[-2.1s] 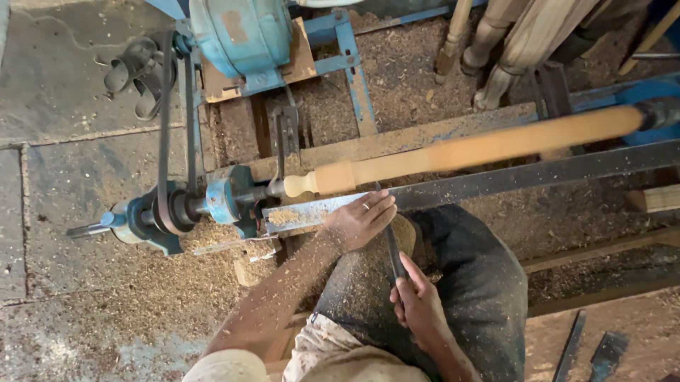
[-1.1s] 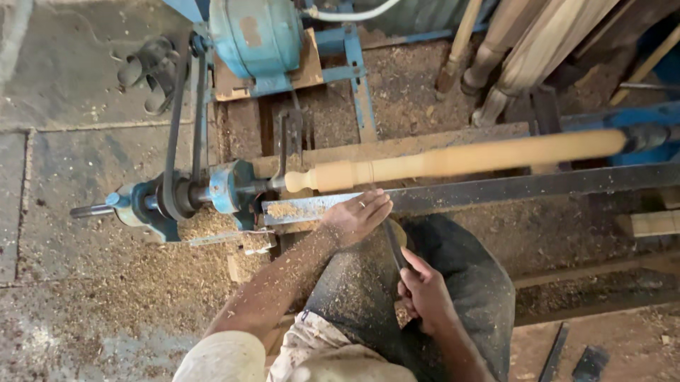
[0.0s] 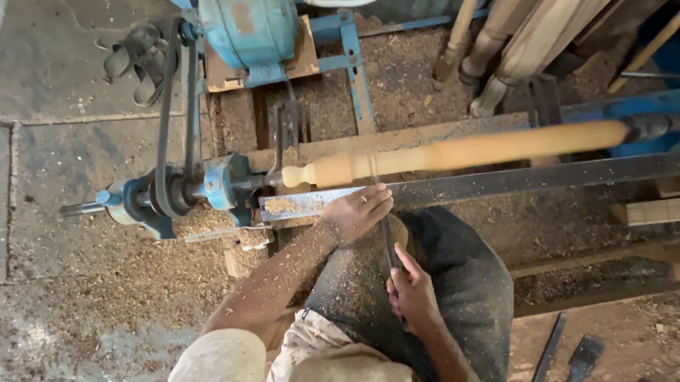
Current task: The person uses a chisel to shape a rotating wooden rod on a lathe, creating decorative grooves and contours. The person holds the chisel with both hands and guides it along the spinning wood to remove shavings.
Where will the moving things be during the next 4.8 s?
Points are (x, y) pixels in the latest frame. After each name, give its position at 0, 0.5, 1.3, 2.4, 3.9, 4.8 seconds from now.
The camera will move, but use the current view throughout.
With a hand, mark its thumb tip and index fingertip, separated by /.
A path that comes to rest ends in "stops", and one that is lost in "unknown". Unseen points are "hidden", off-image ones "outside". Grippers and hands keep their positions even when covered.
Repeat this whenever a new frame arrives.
right hand: (393, 273)/(395, 247) (400, 271)/(399, 245) (397, 271)/(397, 245) (403, 271)/(404, 244) (386, 275)/(392, 250) (408, 270)/(407, 246)

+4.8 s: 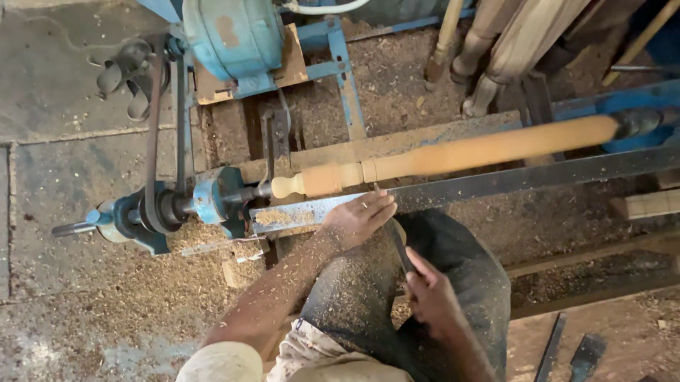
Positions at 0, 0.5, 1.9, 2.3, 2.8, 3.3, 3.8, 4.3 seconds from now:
narrow dark steel chisel: (401, 249) (395, 253) (383, 254) (390, 253) (391, 252) (398, 249) (394, 249) (384, 251)
right hand: (409, 278)/(408, 253) (401, 280)/(401, 254) (388, 282)/(391, 256) (396, 283)/(398, 257) (396, 286)/(401, 256) (407, 277)/(406, 253) (402, 277)/(402, 252) (385, 283)/(392, 256)

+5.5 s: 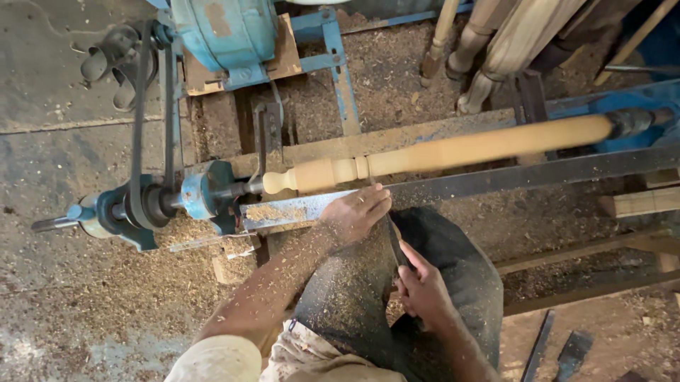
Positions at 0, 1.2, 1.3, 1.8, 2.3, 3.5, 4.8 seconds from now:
narrow dark steel chisel: (397, 246) (501, 284) (505, 323) hidden hidden hidden hidden
flat steel skew chisel: (538, 346) (538, 346) (538, 346) (544, 380) (572, 324) (378, 229) (377, 235)
left hand: (371, 220)/(387, 201) (374, 291)/(377, 284) (389, 334)/(386, 333) (435, 365)/(440, 342) (327, 281)/(335, 269) (357, 232)/(372, 213) (355, 229)/(371, 211)
right hand: (400, 272)/(398, 243) (492, 328)/(499, 312) (501, 376)/(514, 361) outside (500, 332)/(507, 328) (394, 265)/(389, 243) (390, 264)/(387, 243)

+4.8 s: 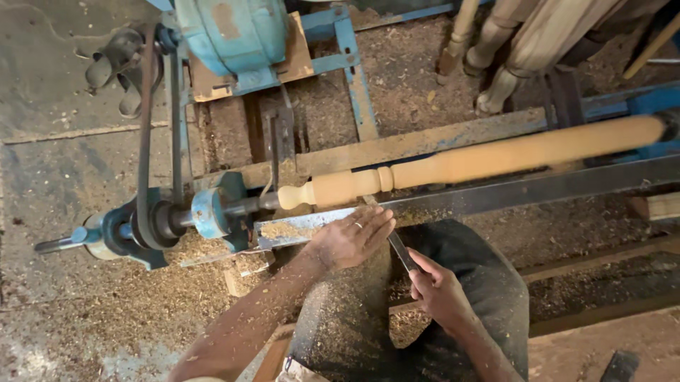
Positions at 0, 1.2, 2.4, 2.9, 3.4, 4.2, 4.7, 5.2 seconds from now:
flat steel skew chisel: (402, 251) (412, 245) (413, 245) (413, 243) (407, 241) (395, 255) (380, 259) (366, 263)
left hand: (375, 239)/(392, 221) (373, 241)/(400, 219) (372, 245)/(405, 224) (379, 249)/(405, 221) (379, 245)/(402, 214) (375, 243)/(397, 216) (372, 240)/(391, 217) (367, 240)/(390, 221)
right hand: (412, 274)/(409, 251) (425, 265)/(418, 242) (422, 265)/(418, 239) (425, 261)/(417, 239) (419, 256)/(414, 232) (395, 272)/(401, 246) (377, 273)/(388, 248) (359, 271)/(367, 260)

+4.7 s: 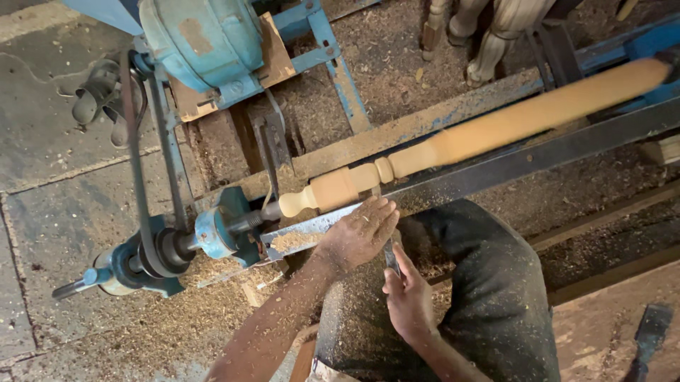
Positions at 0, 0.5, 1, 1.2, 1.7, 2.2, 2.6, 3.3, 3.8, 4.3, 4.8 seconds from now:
flat steel skew chisel: (390, 256) (379, 263) (372, 253) (371, 255) (366, 258) (383, 250) (397, 244) (409, 238) (379, 249) (356, 268) (351, 269)
right hand: (389, 271)/(396, 244) (370, 272)/(377, 260) (370, 257)/(361, 261) (366, 255)/(361, 260) (365, 255)/(360, 259) (381, 261)/(377, 266) (397, 259)/(396, 266) (422, 257)/(420, 264) (375, 258)/(372, 263) (354, 253)/(350, 256) (352, 257)/(346, 259)

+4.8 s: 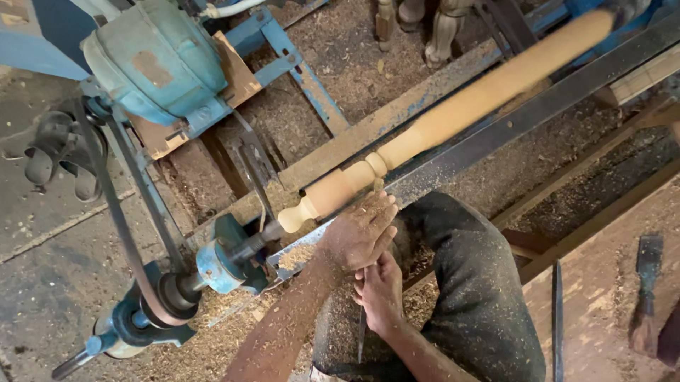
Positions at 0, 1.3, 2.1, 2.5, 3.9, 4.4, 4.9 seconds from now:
flat steel skew chisel: (370, 267) (407, 229) (414, 223) (416, 222) (392, 254) (404, 234) (441, 238)
left hand: (392, 232)/(392, 207) (398, 238)/(402, 197) (392, 242)/(405, 201) (394, 241)/(403, 202) (400, 237)/(388, 208) (400, 237)/(394, 203) (411, 243)/(432, 217)
right hand: (367, 255)/(361, 258) (414, 244)/(409, 248) (425, 231)/(415, 229) (426, 230)/(412, 213) (387, 263)/(387, 240) (411, 248)/(407, 225) (456, 241)/(444, 222)

